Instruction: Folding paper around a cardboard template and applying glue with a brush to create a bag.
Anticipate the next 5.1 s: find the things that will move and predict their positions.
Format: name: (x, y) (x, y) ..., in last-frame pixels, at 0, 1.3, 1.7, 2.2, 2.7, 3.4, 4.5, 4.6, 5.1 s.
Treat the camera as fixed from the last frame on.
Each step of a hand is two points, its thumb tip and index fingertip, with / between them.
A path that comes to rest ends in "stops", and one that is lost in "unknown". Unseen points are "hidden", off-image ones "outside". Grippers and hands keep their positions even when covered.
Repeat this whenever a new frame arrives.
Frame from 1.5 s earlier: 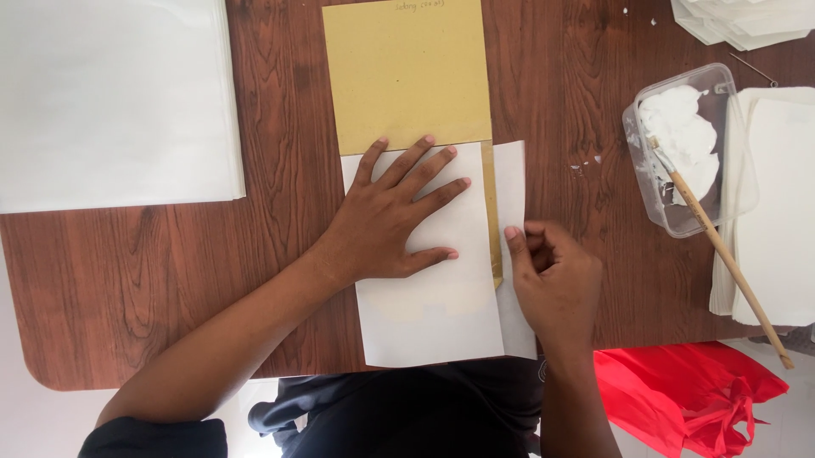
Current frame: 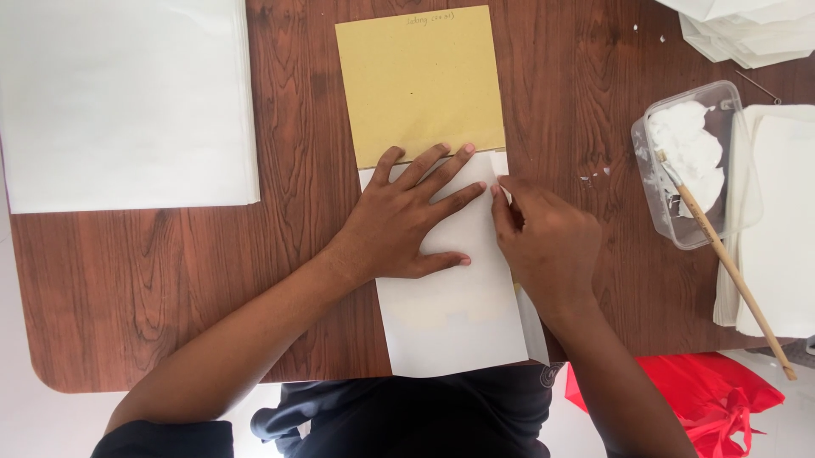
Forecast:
white paper sheet: (448, 265) (435, 266) (425, 273) (423, 273) (422, 273) (417, 274) (414, 274) stops
yellow cardboard template: (422, 87) (447, 107) (456, 103) (444, 98) (434, 113) stops
left hand: (475, 260)/(483, 183) (457, 267)/(481, 200) (453, 281)/(486, 210) (449, 299)/(477, 212) (451, 300)/(481, 218) (460, 305)/(482, 223) (354, 349)/(353, 279) (353, 352)/(352, 279) (378, 265)/(385, 243)
right hand: (504, 188)/(505, 184) (502, 329)/(516, 302) (490, 309)/(486, 262) (483, 280)/(478, 232) (469, 284)/(476, 224) (451, 293)/(470, 228) (450, 350)/(467, 226) (445, 353)/(467, 224) (456, 299)/(462, 226)

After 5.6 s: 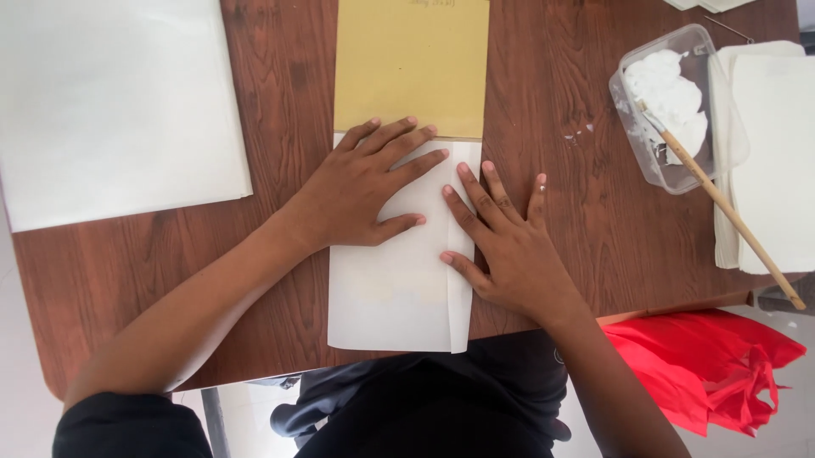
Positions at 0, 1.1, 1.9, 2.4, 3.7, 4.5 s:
left hand: (425, 217)/(442, 158) (443, 285)/(450, 155) (445, 298)/(463, 158) (456, 245)/(464, 165) (447, 218)/(449, 166) (448, 224)/(460, 175)
right hand: (442, 254)/(443, 188) (467, 324)/(487, 310) (470, 318)/(463, 315) (465, 324)/(456, 325) (467, 205)/(464, 167) (451, 208)/(457, 158)

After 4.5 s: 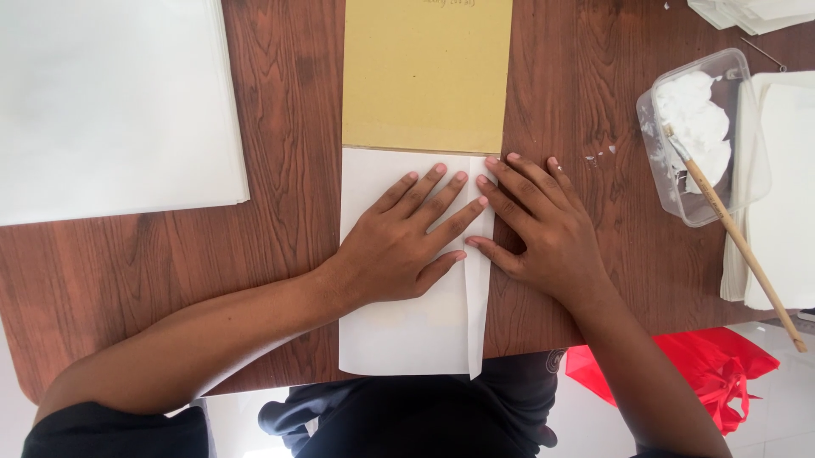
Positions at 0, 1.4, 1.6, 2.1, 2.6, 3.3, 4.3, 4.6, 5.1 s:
white paper sheet: (415, 263) (417, 261) (415, 264) (414, 261) (412, 262) (406, 262) (404, 264) (403, 259) (401, 254)
left hand: (465, 251)/(482, 201) (432, 400)/(459, 317) (430, 423)/(472, 339) (432, 419)/(461, 339) (432, 415)/(462, 352) (421, 422)/(448, 357) (446, 249)/(462, 226) (465, 281)/(454, 215) (465, 280)/(468, 195)
right hand: (467, 232)/(479, 180) (475, 256)/(486, 197) (466, 277)/(486, 195) (453, 291)/(485, 187) (449, 289)/(477, 185) (452, 254)/(468, 179) (466, 297)/(489, 226) (437, 388)/(451, 310) (407, 440)/(432, 332)

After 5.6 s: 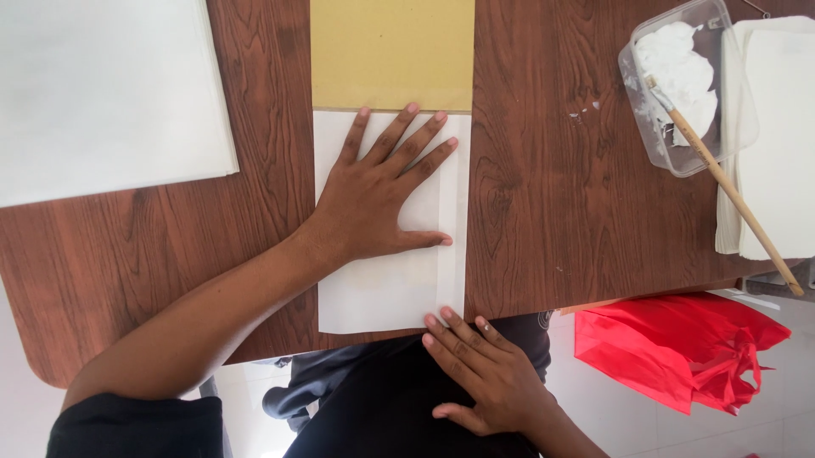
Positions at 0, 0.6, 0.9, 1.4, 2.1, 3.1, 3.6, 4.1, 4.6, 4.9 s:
white paper sheet: (391, 221) (399, 221) (395, 222) (394, 215) (396, 222) (393, 228) (392, 226) (408, 237) (413, 232) (412, 226)
wooden glue brush: (721, 177) (721, 177) (721, 177) (721, 177) (721, 177) (721, 177) (721, 177) (721, 177) outside outside
left hand: (455, 241)/(456, 139) (461, 236)/(463, 137) (457, 237)/(459, 136) (460, 242)/(459, 135) (457, 227)/(460, 137) (456, 237)/(456, 136) (451, 258)/(449, 134) (451, 213)/(453, 124) (447, 201)/(474, 159) (441, 191)/(456, 145)
right hand: (428, 410)/(425, 336) (441, 227)/(466, 148) (440, 266)/(456, 189) (434, 378)/(448, 295) (436, 326)/(454, 237) (448, 188)/(464, 127) (452, 331)/(455, 269) (742, 247)/(714, 225) outside outside

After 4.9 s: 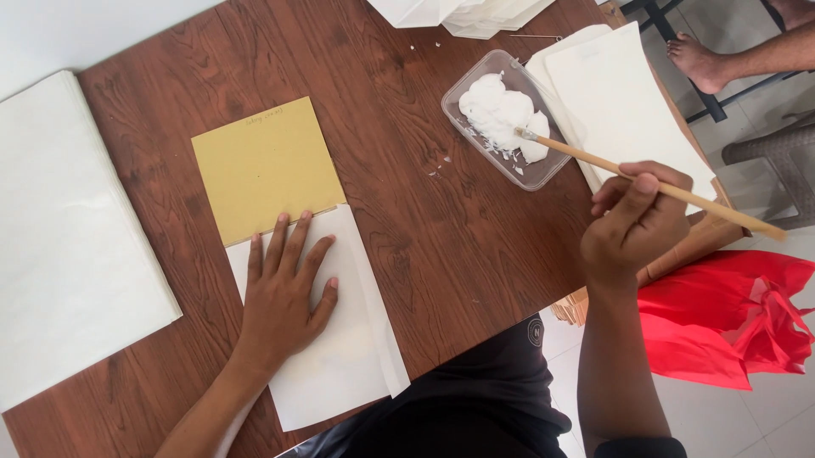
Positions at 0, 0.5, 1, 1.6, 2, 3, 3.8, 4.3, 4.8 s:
wooden glue brush: (639, 179) (563, 233) (356, 232) (393, 224) (399, 226) (423, 282) stops
left hand: (332, 277)/(331, 237) (326, 280)/(318, 242) stops
right hand: (652, 174)/(625, 169) (644, 288)/(619, 246) (405, 239)/(382, 236) (429, 241)/(406, 232) (433, 244)/(415, 229) (409, 303)/(413, 292) (409, 294)/(413, 286) stops

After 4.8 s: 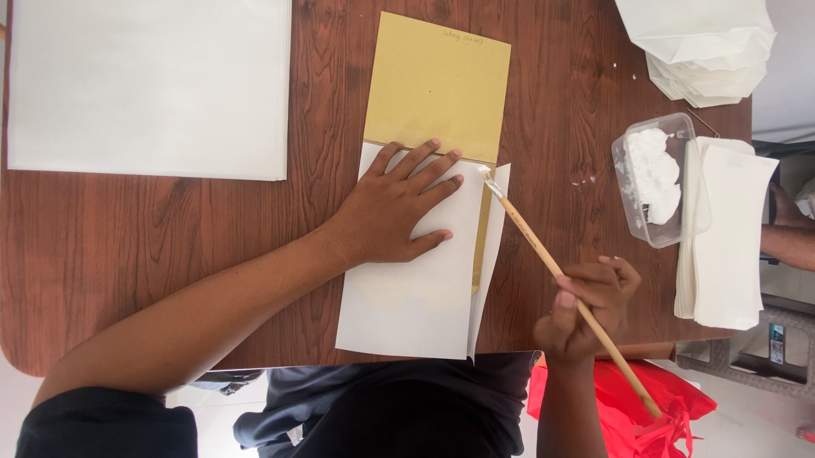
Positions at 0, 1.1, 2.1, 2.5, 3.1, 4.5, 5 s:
wooden glue brush: (564, 281) (558, 288) (570, 327) (537, 362) (545, 368) (525, 368) (534, 368)
left hand: (447, 236)/(454, 188) (447, 235)/(454, 187) (453, 265)/(455, 182) (444, 297)/(459, 177) stops
right hand: (565, 292)/(559, 285) (556, 292)/(552, 287) (580, 337)/(564, 332) (549, 380)/(536, 377) (564, 389)/(548, 384) (540, 406)/(539, 387) (559, 426)/(553, 399)

